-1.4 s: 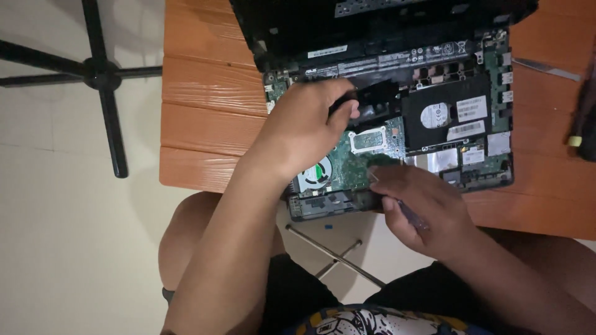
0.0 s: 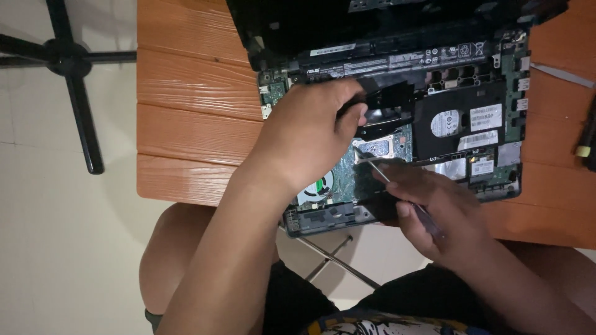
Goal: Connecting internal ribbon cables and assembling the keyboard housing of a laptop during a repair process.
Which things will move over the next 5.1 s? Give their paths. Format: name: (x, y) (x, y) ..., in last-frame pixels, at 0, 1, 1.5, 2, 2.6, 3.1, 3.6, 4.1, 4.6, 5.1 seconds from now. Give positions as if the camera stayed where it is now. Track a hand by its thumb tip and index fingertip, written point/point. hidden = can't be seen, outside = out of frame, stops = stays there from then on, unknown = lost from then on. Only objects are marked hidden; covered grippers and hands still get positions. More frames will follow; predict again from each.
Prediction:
small screwdriver with clear purple handle: (399, 193) (386, 201) (388, 207) (392, 212) (390, 212) (389, 210) (387, 210) (390, 214) (389, 207) (385, 209)
right hand: (398, 205)/(393, 185) (390, 214)/(381, 197) (388, 217)/(379, 204) (392, 219)/(380, 208) (390, 221)/(380, 209) (389, 221)/(382, 209) (388, 219)/(378, 206) (387, 220)/(381, 209) (392, 217)/(383, 204) (387, 219)/(378, 210)

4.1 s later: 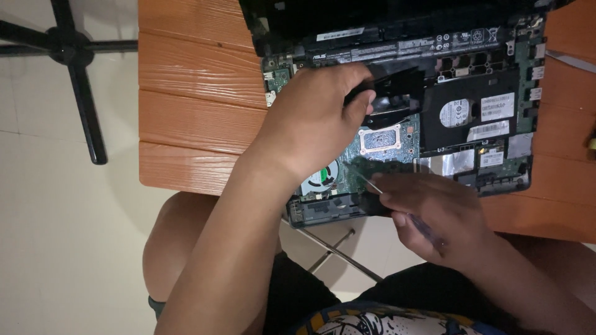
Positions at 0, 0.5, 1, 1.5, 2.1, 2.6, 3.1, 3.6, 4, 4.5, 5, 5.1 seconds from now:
small screwdriver with clear purple handle: (396, 206) (395, 199) (391, 201) (398, 207) (409, 217) (400, 224) (413, 218) (424, 218) (423, 224) (420, 227) (431, 210) (503, 220)
black plastic insulating sheet: (394, 91) (395, 91) (394, 91) (395, 92) (396, 93) (397, 94) (397, 94) (400, 94) (399, 94) (398, 93) (415, 149) (411, 236)
left hand: (369, 93)/(374, 100) (370, 94)/(371, 102) (369, 93)/(374, 100) (368, 94)/(370, 101) (369, 94)/(371, 105) (371, 94)/(370, 105) (370, 95)/(372, 98) (369, 94)/(370, 104) (370, 93)/(371, 104) (368, 94)/(371, 103) (355, 124)/(356, 123) (341, 164)/(331, 167)
right hand: (393, 212)/(387, 201) (398, 209)/(389, 196) (393, 211)/(383, 202) (395, 210)/(386, 203) (402, 216)/(389, 211) (391, 217)/(387, 224) (404, 215)/(394, 212) (416, 211)/(405, 216) (413, 218)/(402, 221) (415, 220)/(406, 228) (415, 224)/(416, 201) (480, 219)/(466, 192)

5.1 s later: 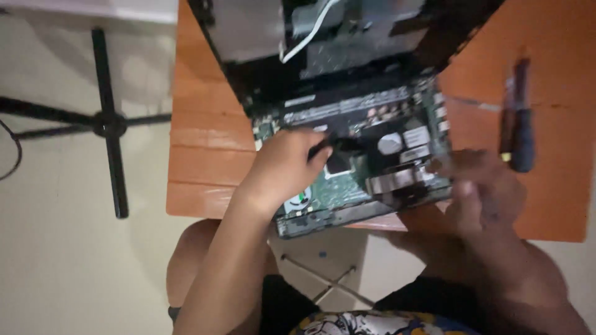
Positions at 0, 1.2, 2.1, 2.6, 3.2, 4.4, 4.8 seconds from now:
small screwdriver with clear purple handle: (466, 191) (390, 169) (394, 178) (383, 187) (433, 152) (425, 174) (452, 157)
black plastic insulating sheet: (337, 150) hidden hidden hidden hidden outside outside
left hand: (327, 151)/(319, 155) (137, 311)/(129, 309) (273, 296)/(297, 242) (265, 272)/(291, 225) (259, 266)/(288, 226) (340, 184)/(335, 135) (343, 165)/(333, 151)
right hand: (446, 191)/(435, 170) (387, 173)/(379, 153) (398, 193)/(383, 168) (387, 208)/(374, 181) (433, 167)/(421, 141) (424, 182)/(410, 171) (456, 168)/(436, 151)

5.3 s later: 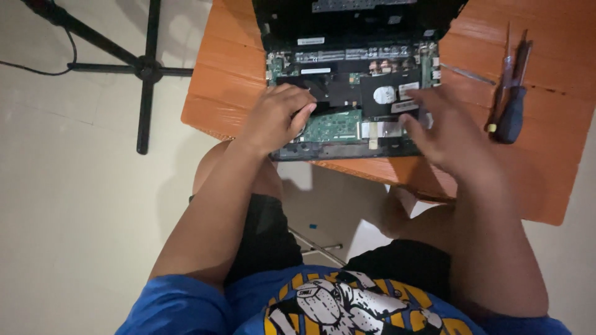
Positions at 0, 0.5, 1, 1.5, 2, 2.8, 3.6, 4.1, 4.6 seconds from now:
small screwdriver with clear purple handle: (416, 105) (404, 97) (414, 94) (403, 92) (383, 86) (382, 106) (375, 114) (366, 122) (355, 135)
black plastic insulating sheet: (326, 95) (332, 91) (334, 89) (339, 69) (324, 44) (329, 29) (320, 39) stops
left hand: (312, 107)/(314, 105) (309, 108)/(311, 106) (309, 107)/(308, 104) (310, 99)/(310, 95) (311, 94)/(316, 95) (316, 79)/(319, 86) (313, 73)/(318, 80) stops
right hand: (404, 120)/(407, 93) (396, 123)/(401, 102) (412, 105)/(402, 93) (401, 111)/(397, 88) (369, 125)/(376, 80) (383, 113)/(377, 100) (373, 112)/(369, 105) (363, 125)/(356, 116) (351, 137)/(344, 127)

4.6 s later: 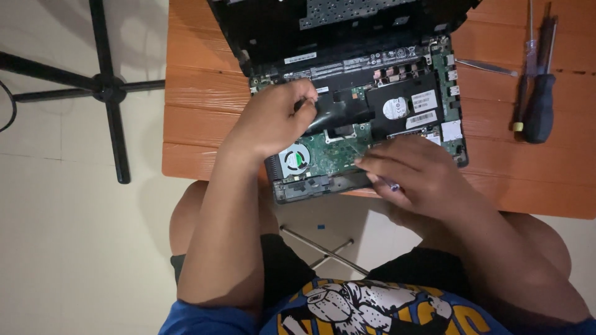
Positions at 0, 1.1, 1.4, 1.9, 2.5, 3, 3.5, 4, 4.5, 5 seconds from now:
small screwdriver with clear purple handle: (375, 172) (378, 151) (377, 152) (377, 146) (378, 149) (378, 148) (381, 148) (387, 143) (388, 143) (389, 148)
black plastic insulating sheet: (335, 111) (335, 97) stops
left hand: (310, 102)/(316, 106) (322, 120)/(317, 114) (320, 118)/(315, 110) stops
right hand: (370, 173)/(361, 165) (378, 158)/(368, 151) (376, 156)/(365, 148) (378, 152)/(367, 143) (377, 154)/(365, 143) (377, 153)/(366, 142) (380, 153)/(369, 146) (387, 146)/(376, 139) (387, 144)/(377, 138) (387, 150)/(378, 148)

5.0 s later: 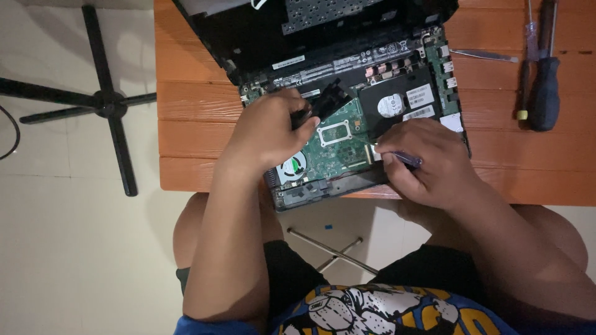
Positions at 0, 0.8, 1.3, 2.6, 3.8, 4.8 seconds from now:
small screwdriver with clear purple handle: (385, 151) (364, 168) (357, 164) (377, 155) (372, 157) (376, 149)
right hand: (383, 153)/(373, 151) (363, 173)/(350, 167) (358, 171)/(344, 160) (374, 159)/(362, 152) (371, 164)/(360, 159) (376, 152)/(365, 142)

